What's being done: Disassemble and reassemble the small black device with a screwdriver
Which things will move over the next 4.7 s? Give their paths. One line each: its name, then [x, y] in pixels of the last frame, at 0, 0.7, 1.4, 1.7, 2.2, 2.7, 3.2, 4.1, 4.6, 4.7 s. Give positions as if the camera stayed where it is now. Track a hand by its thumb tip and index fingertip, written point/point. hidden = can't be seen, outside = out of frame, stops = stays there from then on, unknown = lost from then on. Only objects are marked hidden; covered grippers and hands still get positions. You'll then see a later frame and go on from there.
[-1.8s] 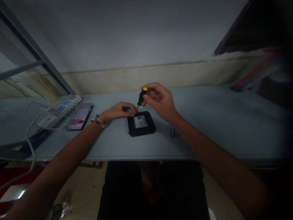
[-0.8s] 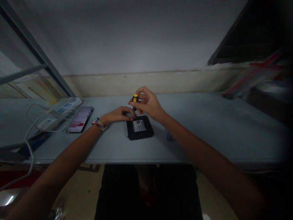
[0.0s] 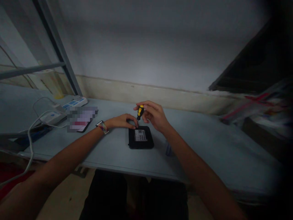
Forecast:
right hand: [142, 105]/[138, 105] [140, 106]/[142, 108] [140, 107]/[142, 104] [139, 108]/[143, 108] [140, 109]/[141, 108] [142, 106]/[140, 108] [142, 106]/[139, 106] [136, 109]/[146, 110] [138, 108]/[141, 109] [136, 108]/[144, 109]

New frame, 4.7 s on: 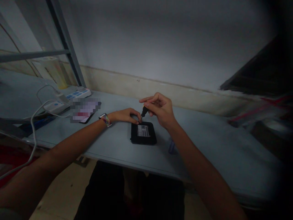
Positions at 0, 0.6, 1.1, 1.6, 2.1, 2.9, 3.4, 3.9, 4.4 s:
black and yellow screwdriver: [145, 111] [146, 111] [156, 106] [132, 113] [130, 113] [136, 109] [146, 107] stops
left hand: [139, 124]/[141, 123] [139, 125]/[140, 124] [134, 107]/[136, 107] [125, 99]/[125, 100] [126, 100]/[127, 102] [127, 101]/[128, 104] [125, 105]/[130, 105] stops
right hand: [143, 103]/[150, 105] [143, 103]/[150, 104] [149, 100]/[151, 102] [131, 115]/[130, 111] [129, 115]/[127, 111] [134, 110]/[134, 108] [145, 108]/[145, 105] stops

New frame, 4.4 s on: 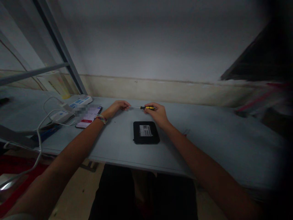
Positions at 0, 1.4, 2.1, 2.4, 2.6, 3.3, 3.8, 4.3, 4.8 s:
black and yellow screwdriver: [146, 108] [146, 107] [146, 106] [146, 104] [145, 103] [151, 98] [167, 110] [160, 117] [160, 117]
right hand: [145, 110]/[144, 106] [145, 109]/[145, 106] [145, 106]/[150, 103] [147, 104]/[151, 101] [148, 103]/[151, 101] [155, 95]/[158, 94] [167, 105]/[164, 96] [159, 115]/[156, 106] [158, 116]/[154, 107]

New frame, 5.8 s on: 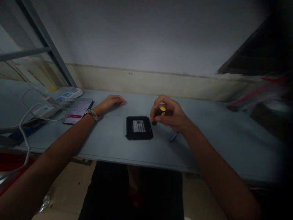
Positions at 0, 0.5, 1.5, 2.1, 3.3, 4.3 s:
left hand: [122, 101]/[124, 103] [122, 101]/[124, 102] [122, 102]/[124, 103] [122, 102]/[124, 103] [139, 141]/[150, 120] [141, 138]/[152, 121]
right hand: [154, 119]/[156, 108] [158, 115]/[162, 110] [156, 114]/[161, 109] [157, 112]/[160, 108] [160, 107]/[155, 107] [162, 109]/[158, 106]

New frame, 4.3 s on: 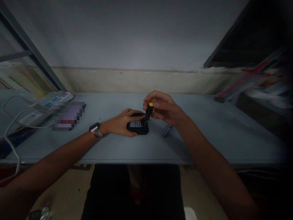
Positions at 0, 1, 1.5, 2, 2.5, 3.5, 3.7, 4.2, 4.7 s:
black and yellow screwdriver: [149, 112] [150, 113] [150, 113] [150, 113] [150, 114] [144, 108] [144, 109] [145, 108] [147, 93]
left hand: [136, 137]/[146, 118] [136, 137]/[146, 118] [136, 137]/[145, 118] [136, 136]/[146, 118] [136, 136]/[146, 118] [134, 130]/[142, 113] [134, 130]/[142, 113] [134, 130]/[142, 113] [137, 130]/[144, 114]
right hand: [151, 106]/[148, 103] [147, 107]/[151, 102] [148, 106]/[154, 103] [147, 108]/[154, 105] [148, 106]/[155, 105] [145, 101]/[145, 100] [143, 104]/[149, 101] [140, 105]/[147, 101] [150, 93]/[152, 86]

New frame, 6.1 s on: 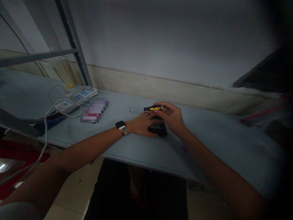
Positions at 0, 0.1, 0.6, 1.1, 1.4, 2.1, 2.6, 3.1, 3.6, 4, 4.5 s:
black and yellow screwdriver: [151, 109] [159, 105] [172, 106] [170, 107] [169, 107] [170, 107] [170, 107] [169, 108] stops
tiny black screw: [130, 111] [137, 108] [150, 107] hidden hidden hidden hidden hidden hidden hidden hidden
left hand: [156, 136]/[163, 124] [156, 136]/[163, 123] [147, 114]/[147, 114] [146, 111]/[146, 106] [145, 110]/[146, 107] [145, 111]/[145, 107] [145, 111]/[144, 108] [145, 111]/[144, 109] [145, 112]/[145, 109] stops
right hand: [153, 111]/[154, 105] [162, 107]/[163, 102] [177, 105]/[177, 104] [176, 107]/[175, 104] [174, 108]/[174, 105] [175, 107]/[174, 104] [174, 108]/[174, 104] [173, 108]/[173, 105] [172, 109]/[172, 105] [171, 110]/[172, 105] [171, 109]/[176, 106]

